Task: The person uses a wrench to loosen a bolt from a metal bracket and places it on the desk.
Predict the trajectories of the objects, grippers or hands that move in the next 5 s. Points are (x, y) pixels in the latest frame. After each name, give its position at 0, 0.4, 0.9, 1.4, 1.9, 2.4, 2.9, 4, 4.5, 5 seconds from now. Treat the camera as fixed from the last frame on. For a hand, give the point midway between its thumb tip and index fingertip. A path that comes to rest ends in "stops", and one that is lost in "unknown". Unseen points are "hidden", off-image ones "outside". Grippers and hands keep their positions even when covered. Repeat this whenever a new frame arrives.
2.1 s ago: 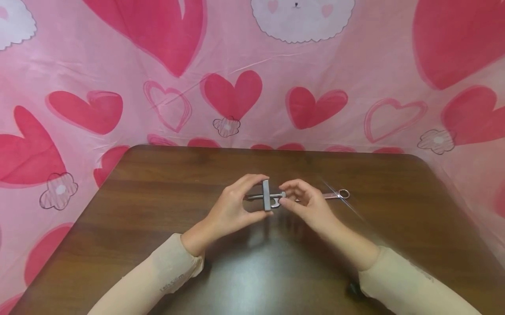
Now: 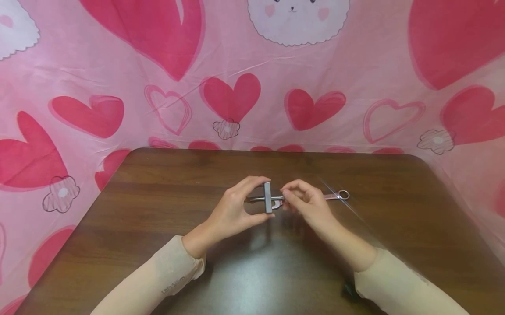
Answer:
right hand: (283, 193) (281, 196) (282, 193) (280, 198) (282, 194) (283, 199) (284, 196) (281, 207) stops

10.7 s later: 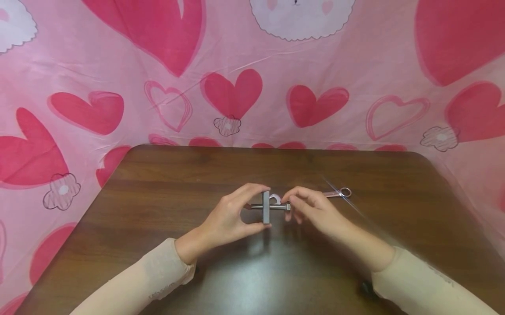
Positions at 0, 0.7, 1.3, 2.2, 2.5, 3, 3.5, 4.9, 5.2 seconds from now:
gray metal bracket: (266, 207) (266, 207) (266, 207) (265, 205) (264, 205) (263, 204) (266, 205) (265, 193) (264, 193)
silver hex bolt: (271, 207) (271, 207) (271, 207) (269, 205) (270, 205) (269, 203) (271, 204) (272, 192) (271, 192)
left hand: (270, 209) (270, 209) (270, 209) (269, 207) (268, 208) (268, 206) (269, 207) (270, 194) (268, 194)
right hand: (285, 204) (286, 207) (286, 209) (285, 208) (284, 206) (284, 205) (286, 203) (287, 190) (287, 188)

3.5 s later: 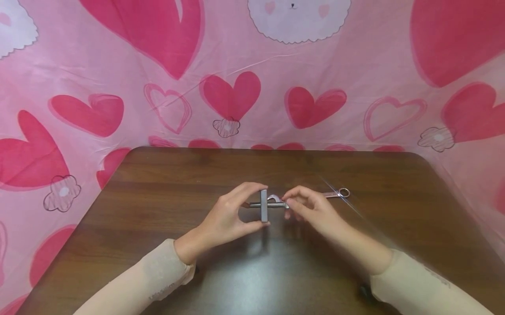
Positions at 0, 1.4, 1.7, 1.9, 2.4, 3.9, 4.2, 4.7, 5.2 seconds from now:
gray metal bracket: (264, 206) (264, 193) (262, 193) (264, 196) stops
silver hex bolt: (270, 205) (271, 192) (269, 193) (271, 195) stops
left hand: (267, 207) (268, 195) (266, 195) (268, 197) stops
right hand: (285, 203) (285, 190) (286, 189) (285, 188) (282, 192) (285, 195) stops

